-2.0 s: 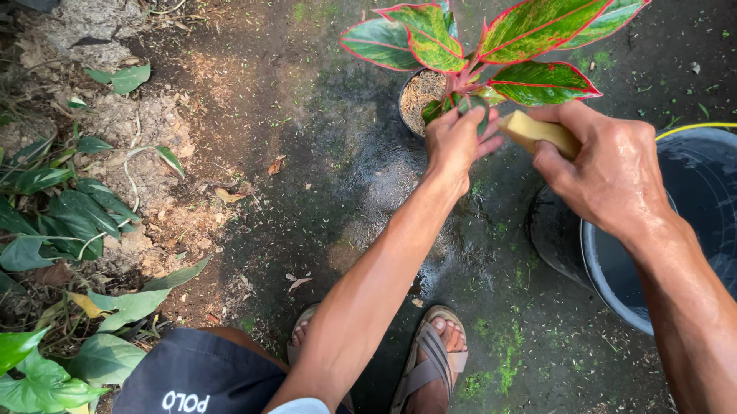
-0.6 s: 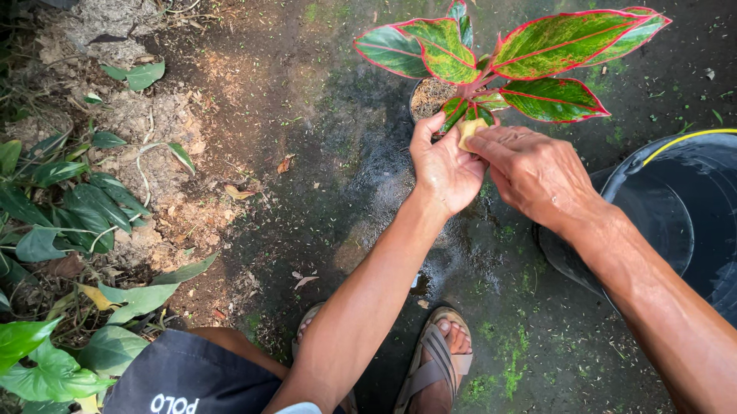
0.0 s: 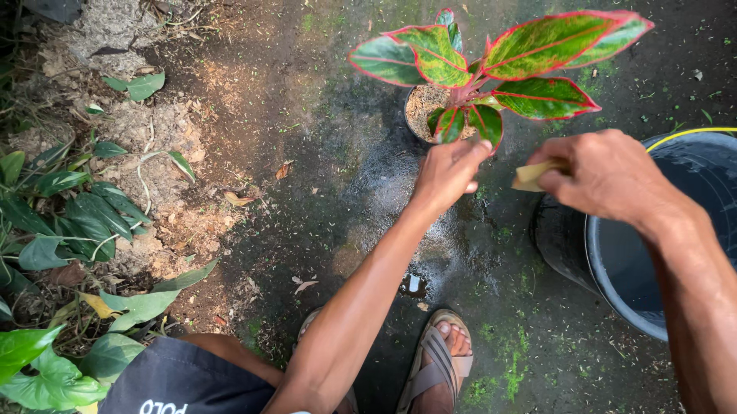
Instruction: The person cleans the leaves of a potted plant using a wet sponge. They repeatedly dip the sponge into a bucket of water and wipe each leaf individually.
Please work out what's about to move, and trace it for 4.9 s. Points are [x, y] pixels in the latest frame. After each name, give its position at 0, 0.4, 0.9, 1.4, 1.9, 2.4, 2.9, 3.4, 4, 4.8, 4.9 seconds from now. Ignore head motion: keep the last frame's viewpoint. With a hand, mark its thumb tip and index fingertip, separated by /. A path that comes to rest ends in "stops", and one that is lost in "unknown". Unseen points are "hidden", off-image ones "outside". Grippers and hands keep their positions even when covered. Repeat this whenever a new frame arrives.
yellow sponge: [533, 176] [528, 166] [504, 143] [485, 111] [481, 114] [470, 126] [629, 164] [625, 216] [665, 231] [736, 258] outside
left hand: [487, 143]/[486, 156] [503, 120]/[479, 112] [482, 108]/[482, 85] [453, 93]/[464, 88] [456, 101]/[473, 105] [431, 85]/[477, 83] [476, 105]/[464, 98] [593, 276]/[604, 262] [531, 235]/[525, 225] [704, 256]/[693, 254] [683, 258]/[671, 254]
right hand: [541, 180]/[537, 165] [539, 168]/[531, 151] [510, 141]/[502, 121] [485, 113]/[498, 89] [480, 122]/[488, 95] [472, 140]/[472, 112] [654, 161]/[634, 141] [622, 231]/[642, 206] [556, 243]/[551, 233] [736, 249]/outside outside

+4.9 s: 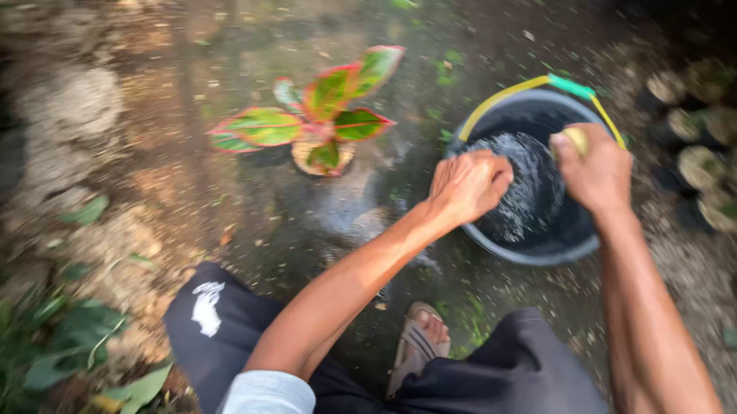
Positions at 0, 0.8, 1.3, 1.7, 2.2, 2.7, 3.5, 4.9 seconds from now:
yellow sponge: [573, 140] [346, 117] [313, 122] [308, 116] [310, 121] [293, 125] [258, 140] [333, 134]
left hand: [506, 180]/[502, 180] [301, 137]/[312, 132] [296, 119]/[314, 115] [288, 125]/[307, 115] [291, 127]/[308, 123] [275, 122]/[301, 121] [234, 114]/[285, 114] [315, 106]/[331, 106]
right hand: [557, 133]/[571, 125] [354, 106]/[340, 99] [311, 130]/[316, 109] [312, 127]/[315, 110] [310, 131]/[315, 111] [299, 140]/[298, 117] [269, 159]/[263, 133] [335, 122]/[329, 123]

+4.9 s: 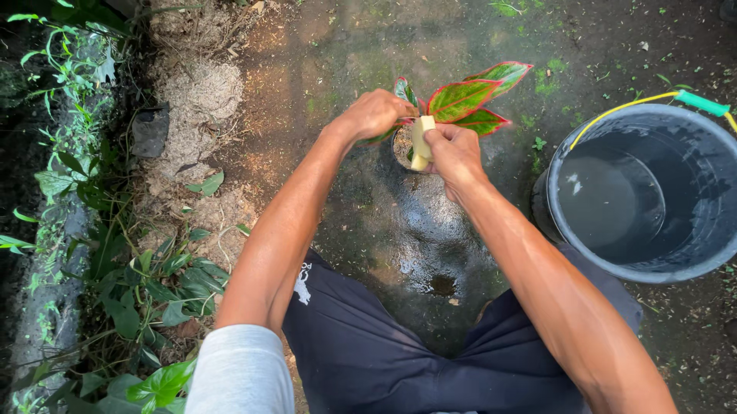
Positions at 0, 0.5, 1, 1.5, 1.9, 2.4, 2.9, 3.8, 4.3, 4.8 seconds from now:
yellow sponge: [423, 141] [428, 128] [397, 121] [377, 154] [439, 140] [398, 192] [409, 114] [391, 136] [364, 142] [373, 143]
left hand: [408, 111]/[421, 112] [408, 102]/[416, 116] [397, 82]/[414, 110] [358, 71]/[396, 101] [349, 78]/[350, 71] [369, 138]/[372, 124] [385, 143]/[398, 130] [349, 107]/[405, 121] [334, 104]/[406, 117] [349, 104]/[407, 125]
right hand: [427, 130]/[420, 129] [432, 120]/[432, 117] [401, 138]/[400, 115] [380, 151]/[374, 132] [452, 126]/[437, 124] [397, 176]/[382, 175] [416, 122]/[414, 104] [399, 145]/[395, 135] [377, 169]/[365, 150] [390, 150]/[380, 142]

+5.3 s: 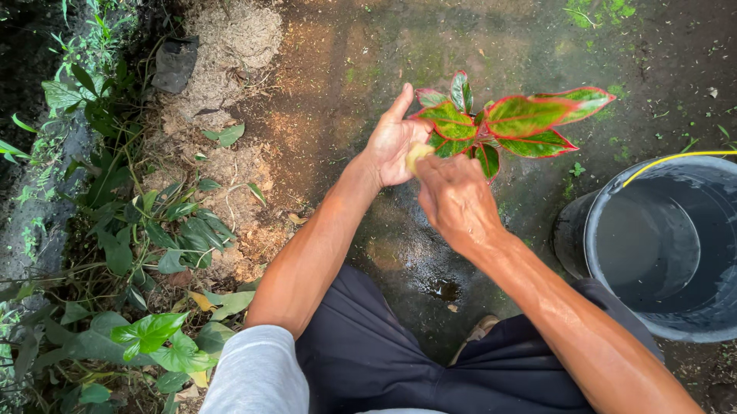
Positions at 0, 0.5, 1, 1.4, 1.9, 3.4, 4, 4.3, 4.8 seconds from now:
yellow sponge: [418, 158] [471, 192] [478, 152] [470, 139] [470, 124] [461, 134] [442, 134] [431, 171] [552, 140]
left hand: [405, 84]/[469, 124] [452, 158]/[456, 109] [455, 134]/[456, 132] [446, 120]/[456, 123] [439, 116]/[456, 117] [441, 115]/[464, 119] [438, 116]/[463, 118] [425, 107]/[464, 118] [371, 109]/[376, 112]
right hand: [427, 190]/[417, 165] [476, 181]/[474, 177] [488, 137]/[481, 142] [482, 134]/[471, 130] [472, 133]/[481, 114] [469, 151]/[469, 136] [447, 149]/[448, 129] [436, 170]/[432, 152] [588, 138]/[567, 125]

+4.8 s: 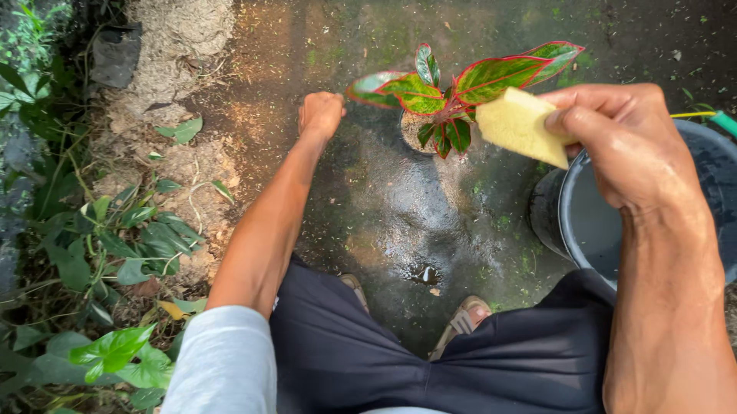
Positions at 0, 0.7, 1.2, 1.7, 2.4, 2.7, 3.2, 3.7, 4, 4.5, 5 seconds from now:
yellow sponge: [522, 127] [494, 153] [530, 150] [531, 160] [449, 148] [430, 110] [423, 126] [420, 132] [424, 147] [427, 164] [473, 159]
potted plant with red-edged leaves: [441, 112] [434, 110] [436, 107] [429, 103] stops
left hand: [340, 99]/[345, 103] [407, 103]/[422, 98] [408, 143]/[409, 149] [422, 160]/[422, 166] [434, 134]/[443, 119] [436, 143]/[435, 117] [432, 153]/[423, 143] [394, 127]/[434, 117] [388, 121]/[432, 114] [386, 120]/[436, 114] [435, 146]/[433, 112]
right hand: [557, 124]/[536, 111] [523, 149]/[504, 136] [564, 147]/[542, 128] [563, 156]/[541, 140] [466, 142]/[447, 137] [442, 118]/[437, 95] [444, 131]/[435, 108] [440, 138]/[429, 123] [450, 148]/[442, 137] [452, 171]/[442, 162] [485, 152]/[482, 139]

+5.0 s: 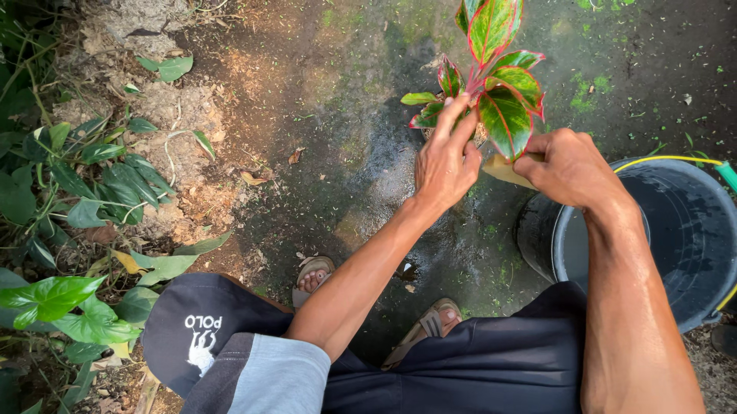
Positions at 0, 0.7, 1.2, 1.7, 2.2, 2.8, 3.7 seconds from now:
yellow sponge: [507, 170] [468, 139] [460, 113] hidden hidden [453, 146] [644, 241]
left hand: [469, 147]/[476, 110] [454, 122]/[455, 105] [445, 120]/[453, 126] [445, 119]/[467, 114] [450, 119]/[467, 112] [423, 105]/[474, 106] [422, 155]/[425, 150]
right hand: [523, 166]/[520, 151] [470, 123]/[474, 119] [471, 110]/[481, 101] [465, 141]/[471, 132] [474, 126]/[485, 115] [466, 154]/[461, 144] [653, 231]/[656, 224]

